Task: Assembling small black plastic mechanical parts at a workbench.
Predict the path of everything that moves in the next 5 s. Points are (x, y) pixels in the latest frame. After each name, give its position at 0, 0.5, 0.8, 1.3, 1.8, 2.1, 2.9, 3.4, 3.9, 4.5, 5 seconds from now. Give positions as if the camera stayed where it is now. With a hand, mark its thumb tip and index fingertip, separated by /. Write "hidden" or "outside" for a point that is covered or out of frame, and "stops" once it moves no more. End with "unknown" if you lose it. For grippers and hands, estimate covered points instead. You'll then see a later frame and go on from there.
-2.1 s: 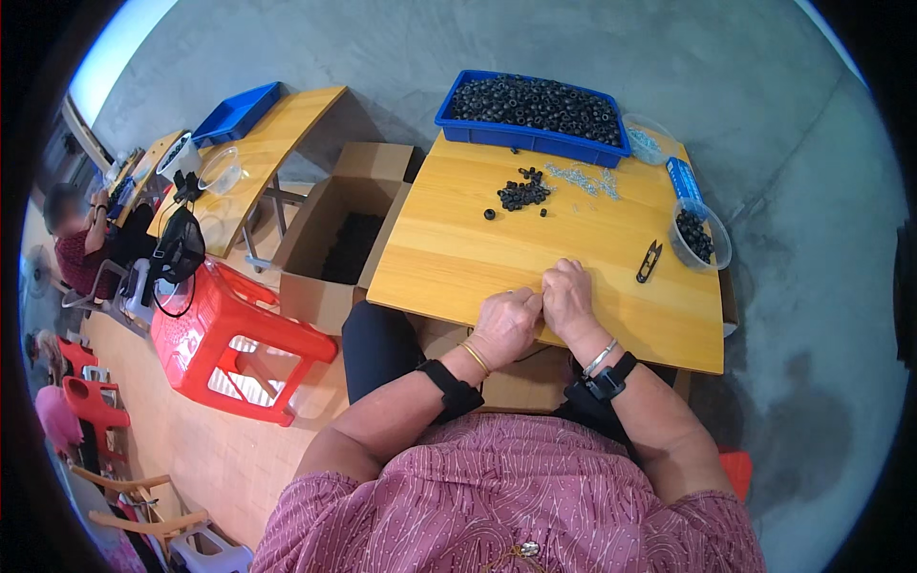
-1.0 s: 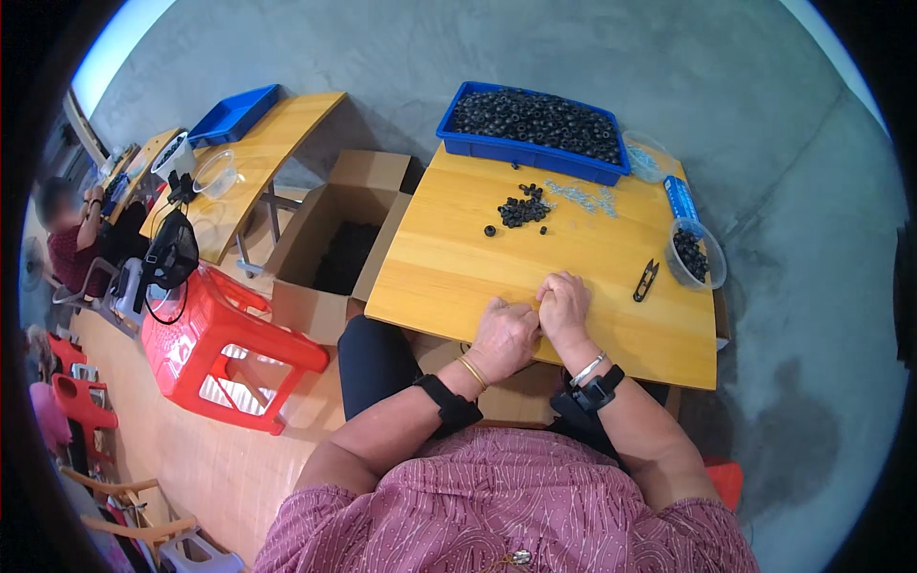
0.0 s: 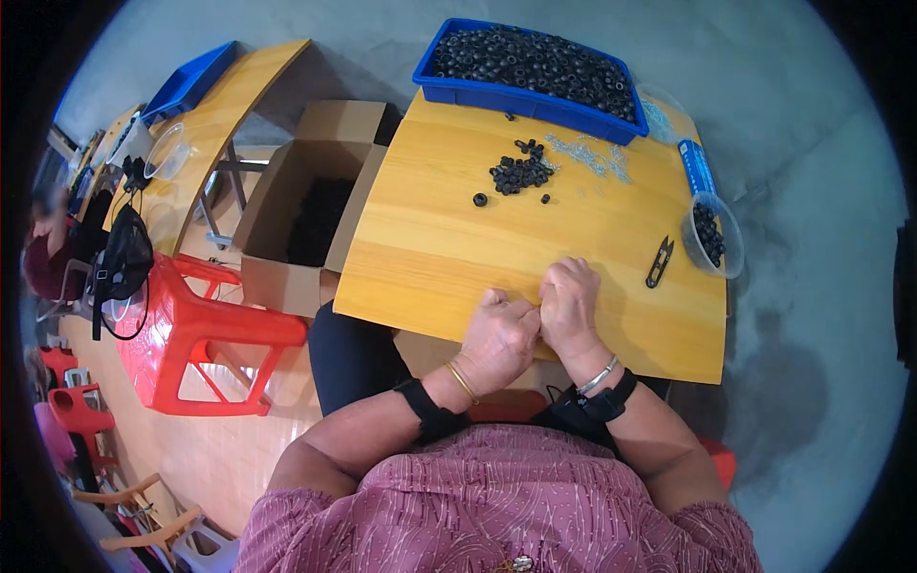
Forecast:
black plastic ring housing: hidden (546, 308) (545, 301) (545, 299) (545, 288) (538, 289) (534, 286) (539, 289) (540, 298) (543, 302) (541, 309)
left hand: (531, 331)/(528, 334) (540, 315)/(539, 312) (539, 314)/(536, 309) (537, 305)/(535, 302) (535, 285)/(549, 289) (527, 277)/(545, 280) (524, 279)/(541, 282) (529, 285)/(543, 285) (531, 290)/(543, 295) (526, 290)/(542, 303) (531, 301)/(537, 310)
right hand: (544, 285)/(548, 293) (574, 302)/(568, 290) (553, 315)/(551, 302) (551, 310)/(552, 300) (555, 304)/(561, 295) (549, 301)/(554, 292) (555, 298)/(557, 288) (555, 296)/(558, 291) (552, 304)/(558, 296) (548, 311)/(538, 287) (540, 319)/(533, 296)

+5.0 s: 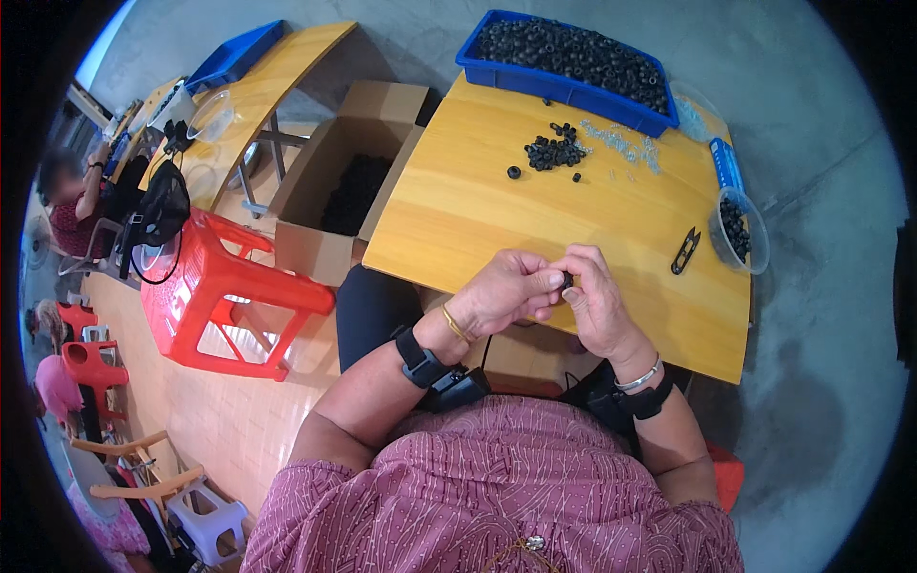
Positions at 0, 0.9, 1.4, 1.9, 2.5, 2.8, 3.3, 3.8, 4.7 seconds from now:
black plastic ring housing: (566, 279) (553, 273) (557, 277) (553, 266) (548, 253) (538, 249) (560, 285) (755, 226) hidden
left hand: (557, 270)/(563, 281) (552, 279)/(552, 268) (550, 286)/(547, 277) (548, 289)/(549, 282) (551, 265)/(549, 256) (533, 250)/(542, 247) (553, 277)/(555, 290) (558, 274)/(566, 276) (529, 247)/(553, 233)
right hand: (565, 289)/(559, 264) (562, 281)/(566, 279) (573, 285)/(571, 282) (556, 264)/(558, 267) (575, 268)/(565, 257) (570, 266)/(572, 253) (574, 290)/(577, 282) (752, 233)/(758, 218) (531, 178)/(519, 166)

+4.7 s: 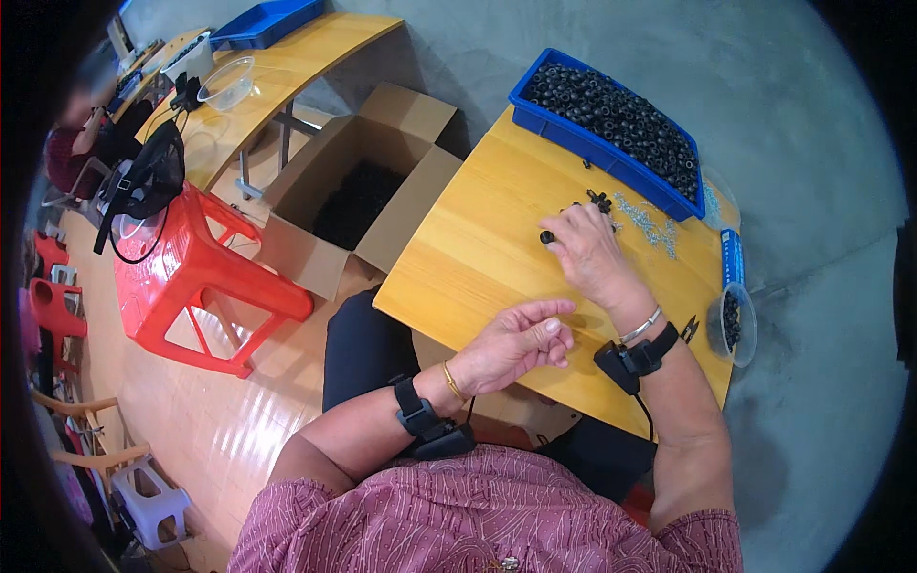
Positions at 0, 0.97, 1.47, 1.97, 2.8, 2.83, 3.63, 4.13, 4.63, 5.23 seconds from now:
black plastic ring housing: (547, 236) (562, 332) (559, 328) stops
small black plastic plug: (606, 253) (606, 253) (606, 253) (606, 253) (606, 253) (606, 253) (606, 253) (606, 253) (604, 248) (588, 327)
left hand: (555, 321)/(575, 307) (552, 330)/(569, 326) (552, 326)/(572, 319) (553, 327)/(571, 318) (551, 322)/(569, 314) (551, 322)/(568, 314) (557, 325)/(571, 320) (553, 323)/(567, 318) stops
right hand: (561, 243)/(553, 228) (624, 294)/(623, 281) (630, 259)/(635, 258) (614, 330)/(620, 325) (590, 338)/(594, 333) (590, 338)/(594, 333) (586, 334)/(583, 320) (589, 333)/(585, 320) (603, 257)/(605, 245) (587, 335)/(578, 313)

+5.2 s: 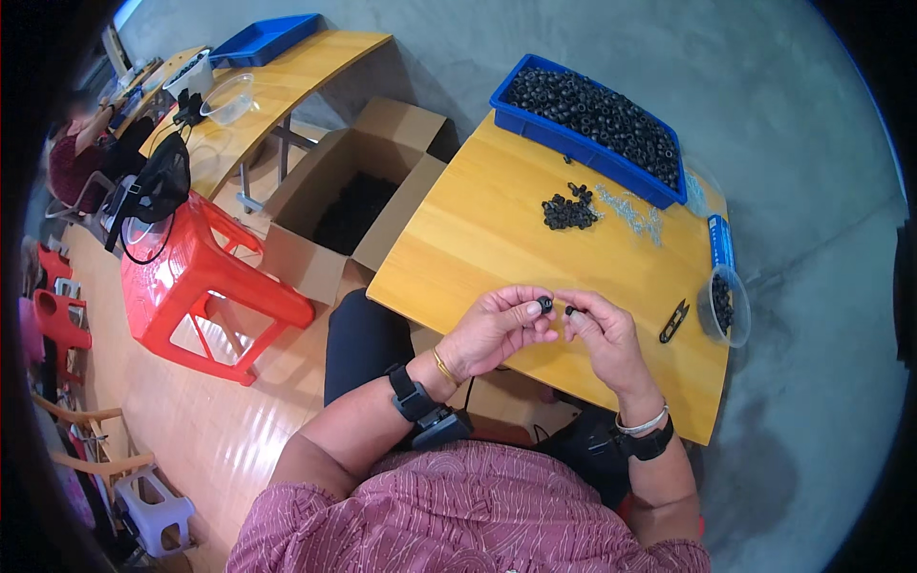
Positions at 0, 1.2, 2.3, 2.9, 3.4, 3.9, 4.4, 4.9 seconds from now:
black plastic ring housing: (545, 304) (552, 311) (554, 317) (557, 332) (560, 329) (557, 329) (563, 330) (556, 340)
small black plastic plug: (570, 309) (559, 318) (559, 326) (560, 340) (563, 338) hidden hidden hidden
left hand: (534, 303)/(550, 298) (543, 312)/(556, 305) (547, 314)/(558, 310) (551, 328)/(563, 325) (552, 322)/(561, 324) (564, 335)/(563, 346) (557, 318)/(553, 338) (557, 336)/(551, 347)
right hand: (571, 318)/(561, 297) (565, 322)/(568, 318) (560, 331)/(570, 325) (566, 346)/(562, 331) (568, 346)/(560, 318) (563, 349)/(558, 321) (562, 345)/(559, 319) (551, 354)/(553, 328)

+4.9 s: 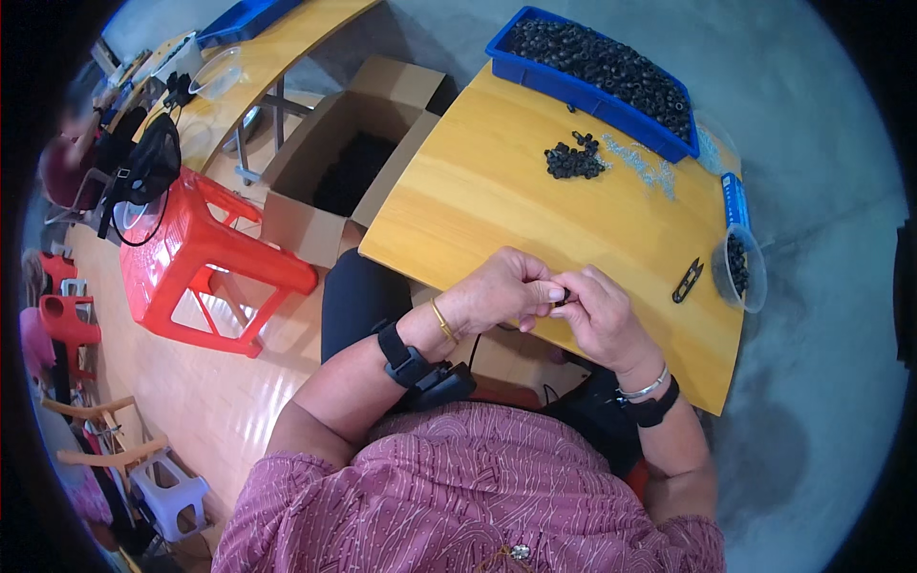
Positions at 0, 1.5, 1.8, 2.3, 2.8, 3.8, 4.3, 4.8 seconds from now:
black plastic ring housing: (563, 297) (563, 296) (561, 290) (557, 278) (552, 266) hidden hidden hidden
left hand: (563, 293)/(557, 305) (553, 304)/(556, 296) (549, 306)/(551, 301) (547, 303)/(547, 300) (549, 266)/(548, 273) (557, 276)/(570, 281) (534, 252)/(553, 252) unknown
right hand: (558, 312)/(559, 283) (578, 303)/(579, 302) (570, 285)/(569, 285) (564, 284)/(567, 289) (580, 277)/(575, 278) (749, 260)/(759, 247) (613, 187)/(608, 172) (615, 192)/(609, 180)

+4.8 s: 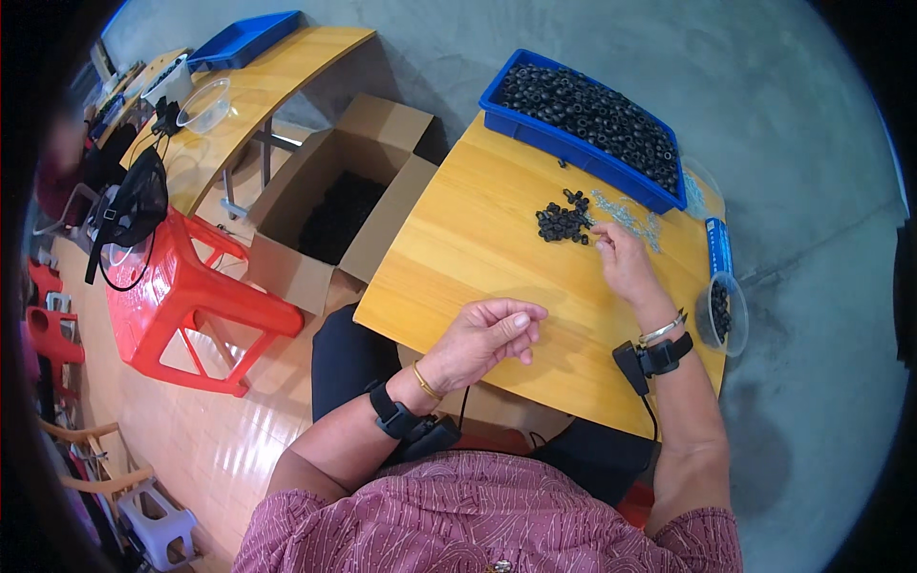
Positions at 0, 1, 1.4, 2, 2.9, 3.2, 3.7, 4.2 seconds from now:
handful of black plastic rings: hidden hidden hidden (635, 126) (570, 223) (538, 268) (551, 272) (551, 272)
right hand: (601, 247)/(597, 234) (623, 136)/(632, 117) (622, 131)/(632, 130) (632, 122)/(639, 125) (518, 275)/(523, 270) (523, 274)/(525, 267) (570, 268)/(571, 253) (548, 321)/(555, 315)

